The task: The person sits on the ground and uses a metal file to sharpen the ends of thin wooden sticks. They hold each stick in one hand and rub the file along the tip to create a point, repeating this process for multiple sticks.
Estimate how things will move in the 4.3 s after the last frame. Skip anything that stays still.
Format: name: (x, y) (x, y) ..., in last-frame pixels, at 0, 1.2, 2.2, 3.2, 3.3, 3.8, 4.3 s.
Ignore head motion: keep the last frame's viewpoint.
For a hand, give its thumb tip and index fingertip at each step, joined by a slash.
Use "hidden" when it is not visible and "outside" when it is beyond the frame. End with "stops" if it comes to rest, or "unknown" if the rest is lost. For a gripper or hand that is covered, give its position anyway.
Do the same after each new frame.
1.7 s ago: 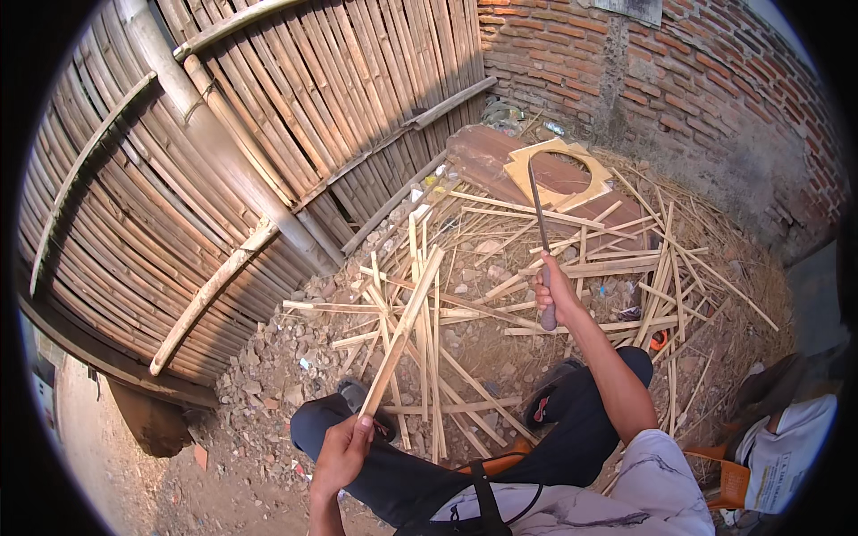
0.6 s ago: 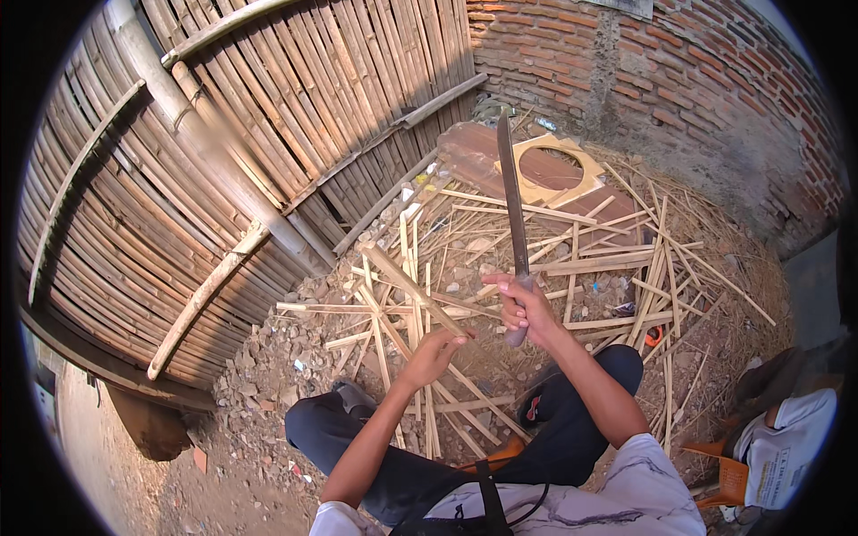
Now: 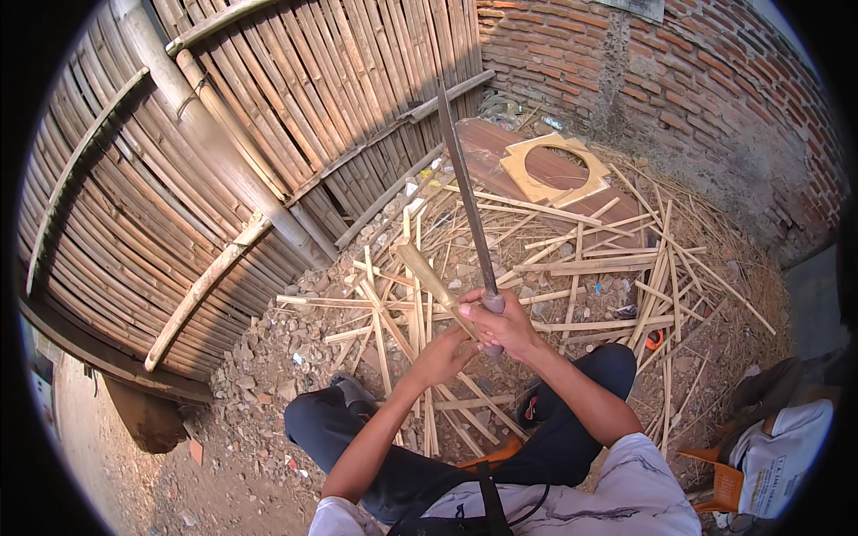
long machete with grey handle: (475, 225) (470, 282) (468, 288) (471, 304) (472, 315) (483, 336) (505, 334)
left hand: (480, 346)/(480, 324) (427, 267)/(441, 253) (423, 266)/(429, 253) (411, 259)/(410, 245) (404, 252)/(404, 238) (407, 258)/(407, 245) (393, 244)/(414, 257)
right hand: (464, 309)/(460, 305) (499, 323)/(482, 366) (487, 325)/(474, 364) (484, 336)/(473, 371) (482, 341)/(474, 372) (492, 352)/(486, 382) (488, 375)/(495, 382)

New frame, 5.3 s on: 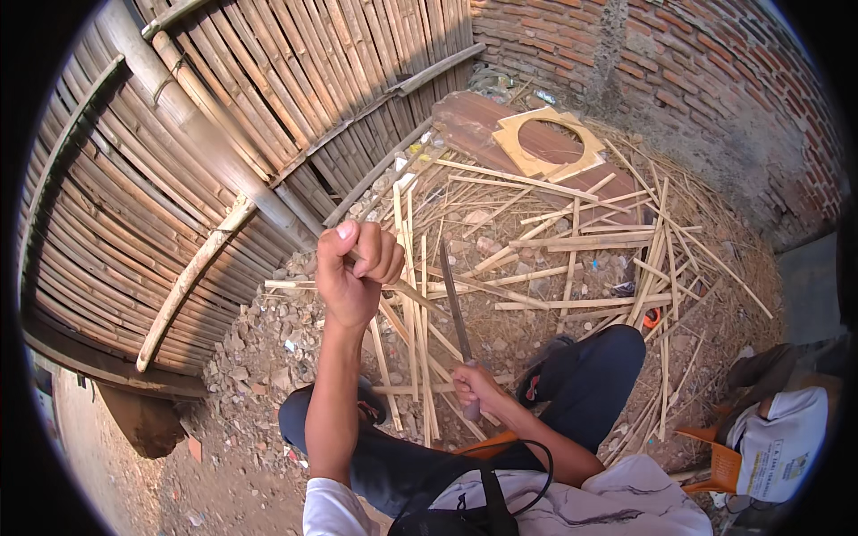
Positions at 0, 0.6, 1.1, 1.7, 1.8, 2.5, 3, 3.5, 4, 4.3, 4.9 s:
long machete with grey handle: (460, 327) (465, 329) (463, 329) (456, 336) (469, 340) (455, 333) (485, 287) (485, 263) (462, 283) (460, 327) (446, 291)
left hand: (343, 218)/(354, 274) (322, 203)/(348, 247) (309, 207)/(343, 245) (297, 211)/(334, 243) (293, 209)/(333, 230) (357, 212)/(378, 226) (357, 200)/(372, 214) (335, 196)/(349, 207) (338, 201)/(352, 213) (344, 204)/(359, 215) (358, 215)/(372, 224)
right hand: (454, 374)/(463, 379) (455, 371)/(466, 375) (454, 376)/(462, 381) (450, 376)/(458, 380) (459, 376)/(466, 380) (460, 379)/(471, 382) (465, 368)/(475, 370) (461, 352)/(470, 357) (455, 355)/(466, 357) (455, 366)/(467, 369) (449, 355)/(458, 357)

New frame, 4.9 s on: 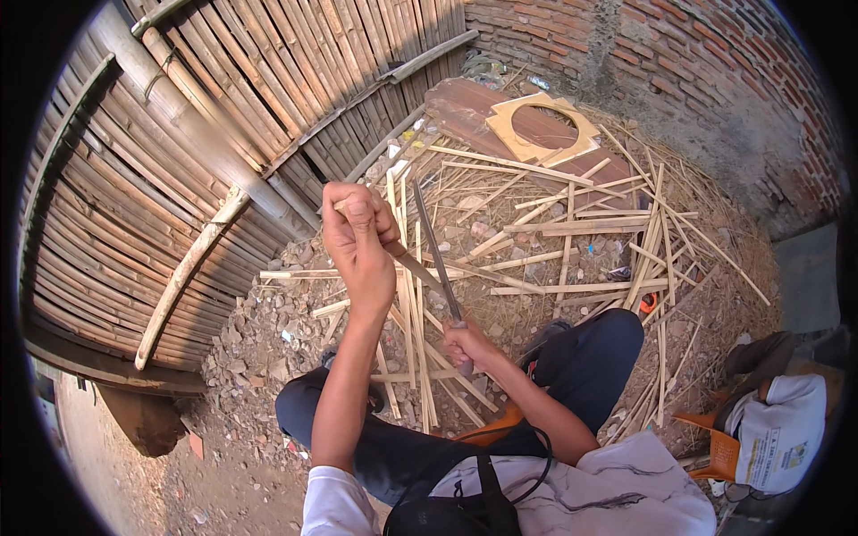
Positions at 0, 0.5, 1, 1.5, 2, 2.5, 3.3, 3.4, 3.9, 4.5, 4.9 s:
long machete with grey handle: (442, 275) (461, 311) (448, 289) (470, 316) (477, 336) (448, 295) (446, 277) (439, 267) (470, 300) (507, 235) (469, 296)
flat bamboo strip: (414, 265) (409, 269) (413, 266) (410, 265) (401, 265) (402, 282) (413, 260) (412, 262) (416, 247) (408, 252) (408, 262)
left hand: (350, 195)/(365, 205) (344, 193)/(361, 206) (347, 194)/(364, 208) (343, 190)/(359, 205) (330, 198)/(346, 228) (331, 247)/(360, 270) (353, 194)/(372, 175) (362, 193)/(382, 188) (379, 188)/(395, 172) (357, 179)/(372, 183) (330, 195)/(358, 215)
right hand: (447, 340)/(456, 342) (464, 344)/(471, 354) (455, 340)/(463, 347) (464, 349)/(468, 355) (470, 357)/(475, 362) (446, 344)/(456, 350) (445, 342)/(459, 348) (438, 340)/(453, 347) (458, 342)/(467, 348) (472, 314)/(484, 320) (463, 345)/(474, 349)

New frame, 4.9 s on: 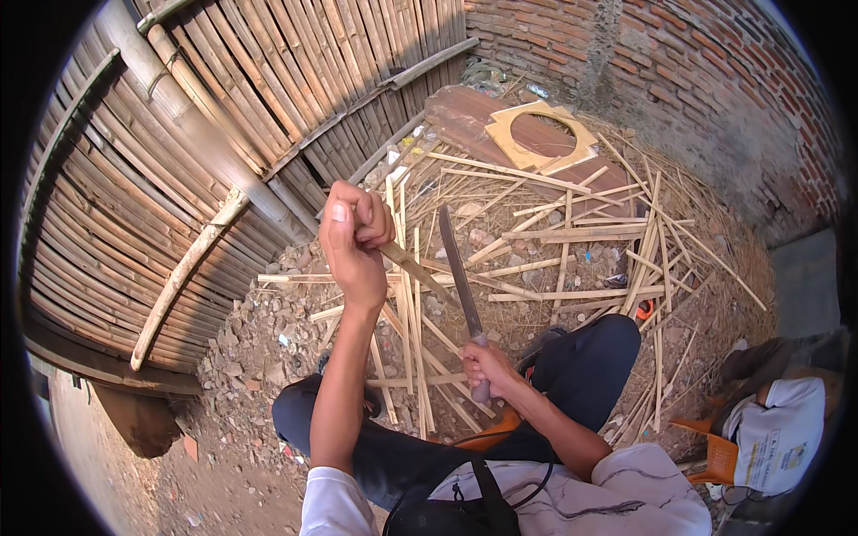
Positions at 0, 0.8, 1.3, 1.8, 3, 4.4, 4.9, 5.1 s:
long machete with grey handle: (468, 303) (508, 256) (482, 270) (511, 264) (474, 305) (454, 280) (451, 281) (440, 245)
flat bamboo strip: (412, 267) (412, 263) (412, 261) (452, 242) (429, 239) stops
right hand: (461, 350)/(472, 355) (468, 328)/(480, 337) (467, 339)/(476, 340) (485, 322)/(493, 326) (464, 347)/(474, 348) (449, 334)/(459, 338) (445, 320)/(452, 320) (437, 299)/(445, 300)

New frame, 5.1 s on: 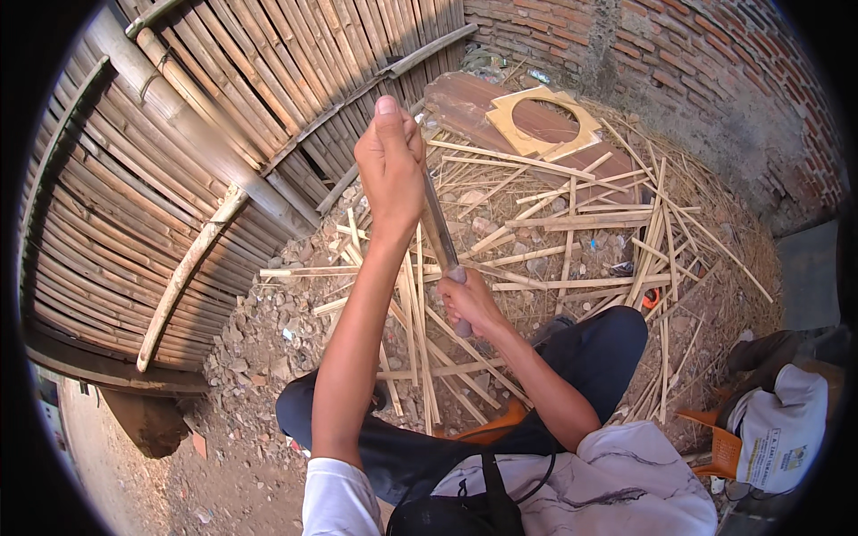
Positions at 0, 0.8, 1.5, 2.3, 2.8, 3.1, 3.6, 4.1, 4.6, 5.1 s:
long machete with grey handle: (442, 236) (454, 264) (432, 241) (445, 263) (464, 319) (476, 312) (487, 288) (470, 287) (442, 266) (430, 251)
flat bamboo strip: (432, 233) (437, 232) (422, 230) (433, 237) (426, 232) (413, 269) (401, 243) (422, 225) (420, 231) (412, 239)
right hand: (440, 291)/(448, 292) (445, 316)/(454, 317) (431, 303)/(440, 308) (445, 323)/(448, 327) (461, 351)/(464, 358) (464, 340)/(468, 351) (488, 309)/(474, 331) (480, 318)/(458, 337) (454, 307)/(441, 331) (442, 297)/(431, 324)

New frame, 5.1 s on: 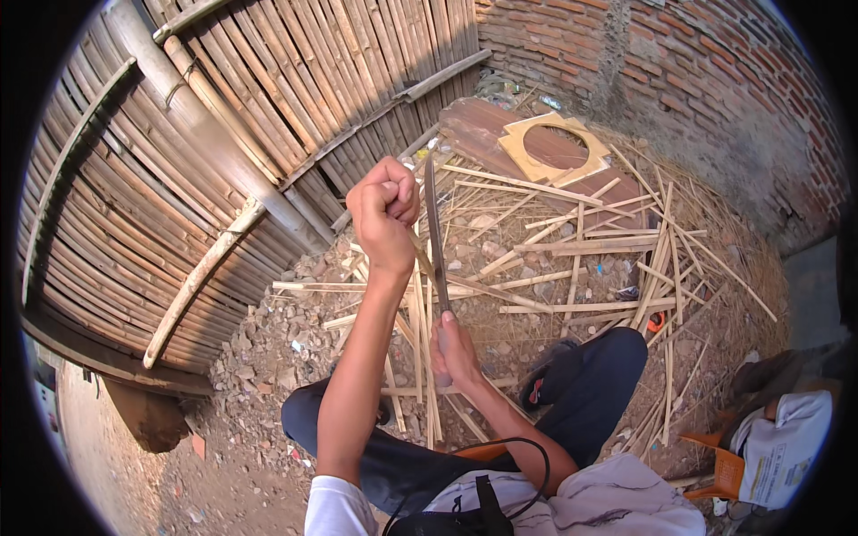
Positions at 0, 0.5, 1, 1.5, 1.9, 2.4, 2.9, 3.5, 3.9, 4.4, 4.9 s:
long machete with grey handle: (438, 271) (437, 284) (427, 281) (435, 293) (465, 343) (442, 305) (443, 288) (445, 285) (452, 323) (474, 363) (468, 301)
flat bamboo strip: (421, 256) (413, 263) (403, 263) (404, 266) (404, 265) (406, 272) (414, 274) (422, 272) (416, 271) (407, 272) (419, 257)
left hand: (389, 183)/(400, 200) (374, 192)/(386, 211) (348, 190)/(363, 206) (345, 193)/(357, 211) (338, 194)/(348, 212) (352, 201)/(359, 226) (368, 209)/(380, 232) (373, 209)/(387, 232) (363, 200)/(373, 222) (352, 204)/(362, 228) (390, 169)/(407, 156)
right hand: (448, 315)/(437, 340) (447, 320)/(440, 347) (428, 323)/(435, 343) (432, 344)/(438, 349) (454, 374)/(459, 377) (435, 358)/(441, 360) (435, 345)/(443, 350) (441, 346)/(446, 351) (452, 355)/(455, 359) (466, 385)/(469, 389) (451, 348)/(460, 351)

